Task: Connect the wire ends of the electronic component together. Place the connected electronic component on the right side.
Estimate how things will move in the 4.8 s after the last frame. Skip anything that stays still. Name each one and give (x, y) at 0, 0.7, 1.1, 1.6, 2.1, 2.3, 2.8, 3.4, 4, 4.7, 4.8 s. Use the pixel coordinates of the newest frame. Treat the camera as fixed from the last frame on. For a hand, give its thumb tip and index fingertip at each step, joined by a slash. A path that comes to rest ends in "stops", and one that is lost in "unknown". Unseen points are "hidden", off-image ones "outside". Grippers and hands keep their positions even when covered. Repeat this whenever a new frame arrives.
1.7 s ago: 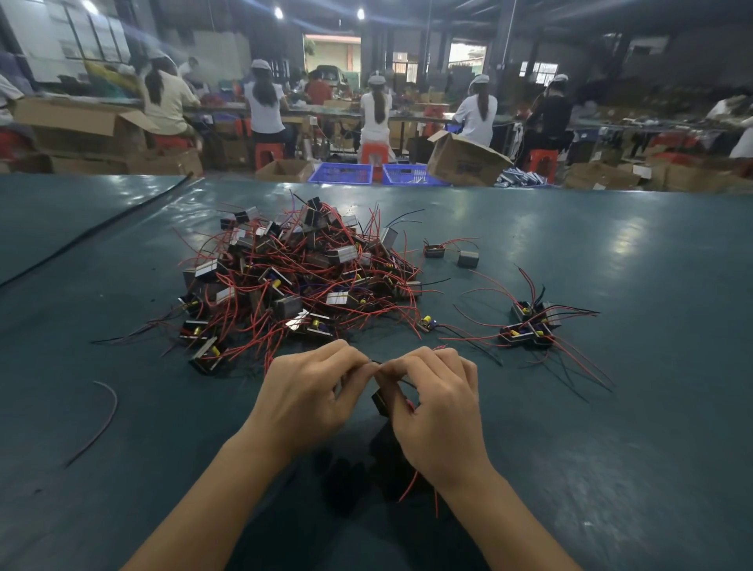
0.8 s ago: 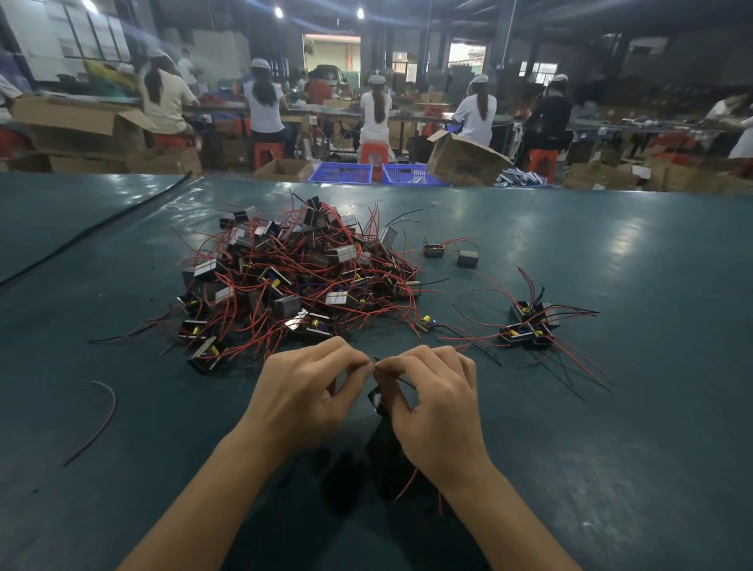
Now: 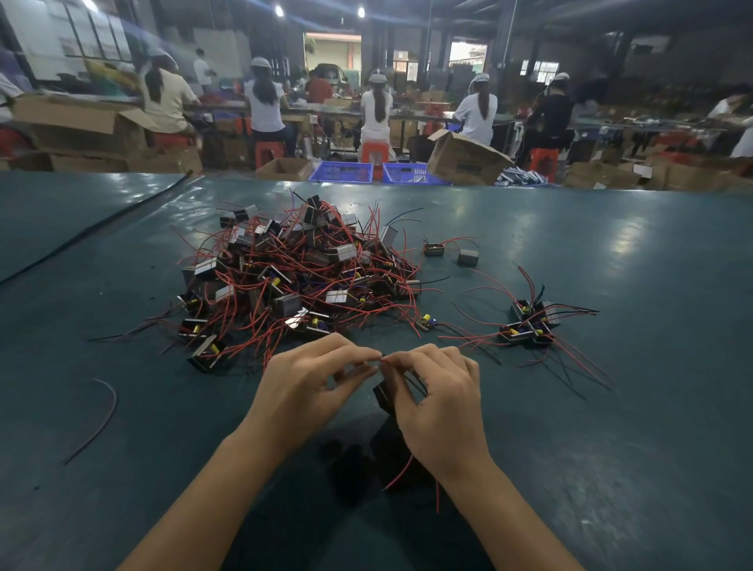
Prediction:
black box component with red and black wires: (385, 397) (386, 385) (393, 398) (398, 398) (391, 387) (391, 385) (450, 349) (539, 371) stops
black box component with red and black wires: hidden hidden hidden hidden hidden hidden hidden hidden (340, 265) (401, 310) (392, 336)
left hand: (377, 365)/(378, 353) (376, 365)/(378, 376) (365, 362)/(367, 374) (370, 365)/(364, 384) (370, 352)/(370, 374) (370, 354)/(374, 372) (329, 333)/(344, 362) (311, 322)/(338, 356) (303, 319)/(339, 352) (318, 331)/(333, 339) (325, 336)/(333, 334)
right hand: (385, 365)/(386, 365) (388, 361)/(390, 364) (385, 381)/(399, 366) (384, 387)/(394, 384) (386, 388)/(392, 372) (389, 379)/(393, 369) (458, 326)/(462, 331) (431, 282)/(445, 276) (326, 274)/(338, 263) (422, 293)/(395, 314) (411, 313)/(381, 346)

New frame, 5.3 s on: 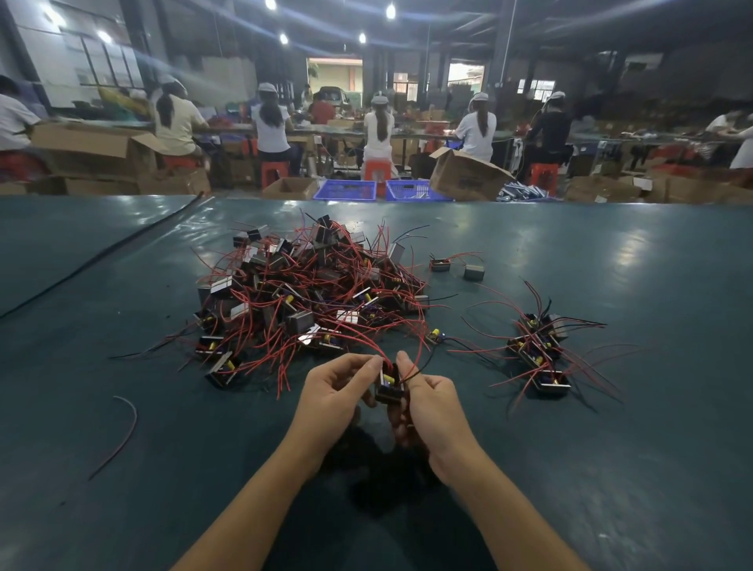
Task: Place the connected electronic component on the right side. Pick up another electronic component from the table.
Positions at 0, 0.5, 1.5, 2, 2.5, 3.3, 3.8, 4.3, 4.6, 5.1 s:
black box component with red and black wires: (389, 383) (355, 382) (356, 381) (345, 379) (330, 375) (330, 375) (341, 375) (345, 378) (347, 380) (353, 396)
small yellow and blue circuit board with wires: (437, 337) (437, 337) (437, 337) (437, 337) (434, 338) hidden hidden (435, 397) stops
left hand: (378, 361)/(390, 365) (352, 349)/(349, 369) (367, 374)/(371, 377) (379, 368)/(377, 381) (357, 362)/(357, 374) (356, 361)/(359, 370) (369, 365)/(364, 354) (376, 385)/(353, 354) (369, 367)/(355, 358) (376, 391)/(352, 334)
right hand: (396, 350)/(377, 399) (387, 370)/(369, 371) (392, 356)/(389, 364) (405, 350)/(402, 357) (424, 340)/(435, 316) (433, 324)/(434, 313) (443, 364)/(457, 355) (442, 383)/(433, 373) (444, 407)/(417, 392) (426, 457)/(411, 449)

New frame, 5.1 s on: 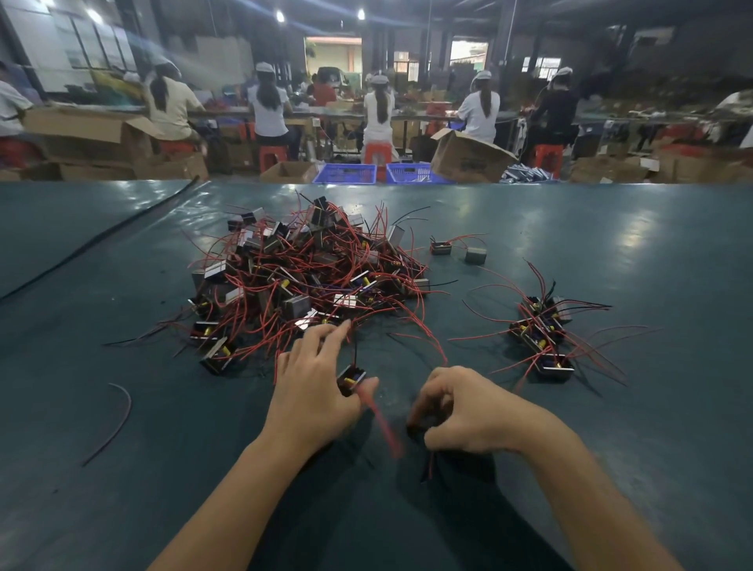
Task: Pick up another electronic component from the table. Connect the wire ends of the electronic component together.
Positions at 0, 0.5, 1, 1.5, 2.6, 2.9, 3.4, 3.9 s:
black box component with red and black wires: (351, 380) (341, 367) (344, 370) (346, 371) (346, 377) (346, 379) (344, 385) (346, 389)
left hand: (374, 376)/(349, 318) (357, 370)/(324, 297) (360, 374)/(310, 304) (345, 348)/(313, 303) (359, 343)/(365, 341) (375, 352)/(385, 352) (294, 353)/(315, 344) (333, 336)/(332, 332)
right hand: (424, 441)/(409, 433) (428, 442)/(418, 440) (417, 361)/(417, 362) (404, 376)/(402, 368) (447, 318)/(439, 336) (445, 314)/(431, 340) (439, 322)/(421, 338) (465, 315)/(444, 321)

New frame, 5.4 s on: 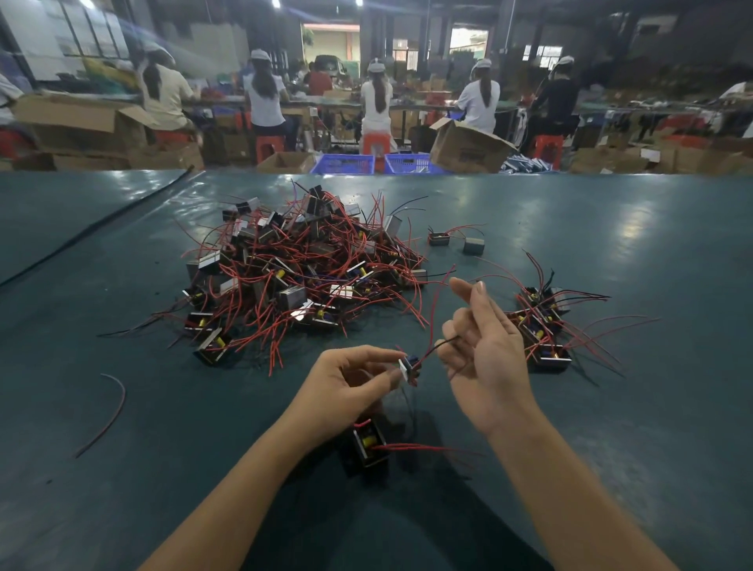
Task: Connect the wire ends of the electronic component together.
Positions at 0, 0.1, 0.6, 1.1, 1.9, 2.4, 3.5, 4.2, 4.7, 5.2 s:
black box component with red and black wires: (368, 443) (370, 443) (367, 440) (369, 442) (375, 428) (382, 416) (385, 409) stops
small yellow and blue circuit board with wires: (409, 369) (407, 368) (380, 346) (402, 360) hidden hidden hidden hidden (429, 418) hidden
left hand: (399, 375)/(408, 361) (396, 375)/(406, 371) (382, 354)/(395, 354) (400, 364)/(406, 371) (384, 361)/(382, 362) (373, 349)/(386, 343) (377, 349)/(375, 346) (378, 346)/(372, 338) (377, 347)/(378, 347) (379, 349)/(381, 346)
right hand: (473, 284)/(447, 283) (476, 285)/(450, 284) (383, 342)/(378, 343) (405, 322)/(398, 323) (412, 312)/(395, 311) (407, 328)/(391, 323) (387, 343)/(383, 347) (388, 355)/(381, 357) (389, 355)/(382, 358) (382, 351)/(378, 356)

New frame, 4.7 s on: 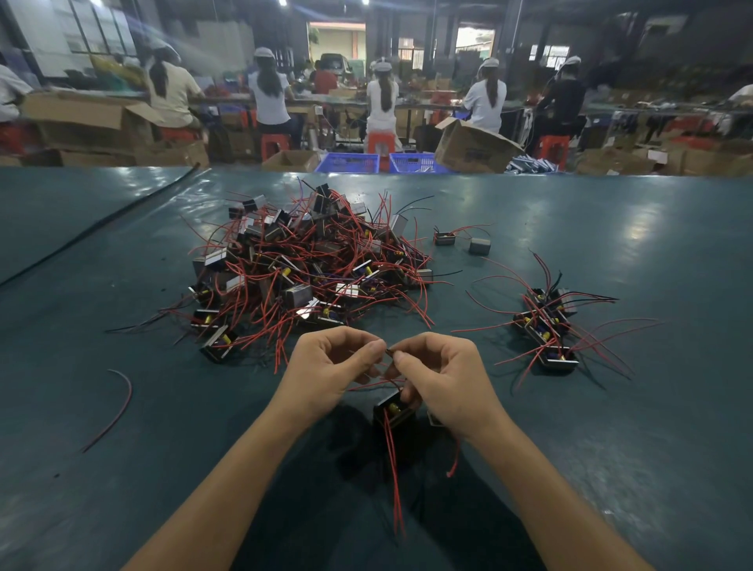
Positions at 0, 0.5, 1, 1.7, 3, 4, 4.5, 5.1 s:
left hand: (383, 347)/(384, 347) (385, 349)/(387, 345) (388, 347)/(384, 349) (385, 351)/(384, 345) (384, 351)/(382, 354) (389, 357)/(384, 353) (381, 356)/(371, 361) (384, 357)/(373, 360)

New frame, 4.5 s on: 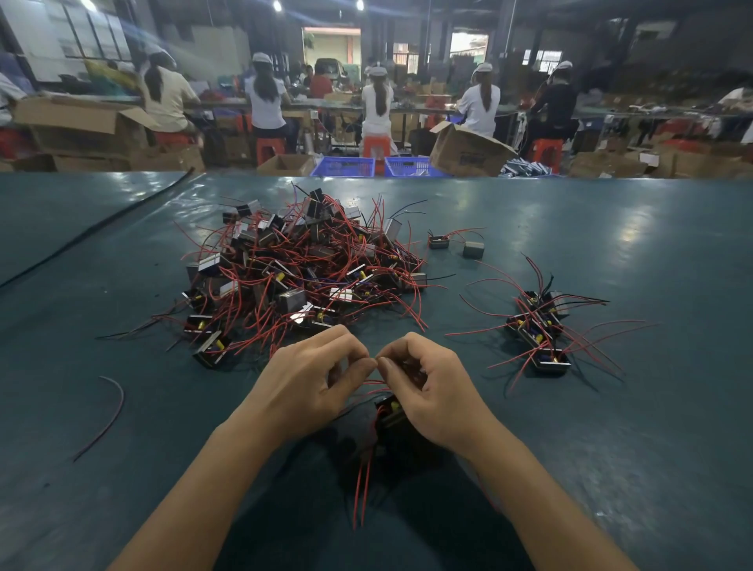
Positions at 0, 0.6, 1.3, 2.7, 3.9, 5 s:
black box component with red and black wires: (392, 411) (390, 412) (389, 397) (393, 402) (375, 391) (371, 389)
small yellow and blue circuit board with wires: hidden hidden hidden hidden (408, 395) (428, 390)
left hand: (374, 360)/(365, 366) (377, 361)/(367, 364) (376, 335)/(380, 369) (382, 350)/(380, 373) (350, 329)/(353, 348) (359, 329)/(363, 349)
right hand: (377, 361)/(375, 364) (375, 363)/(378, 372) (382, 348)/(386, 355) (386, 345)/(382, 354) (411, 394)/(422, 383) (439, 319)/(428, 332)

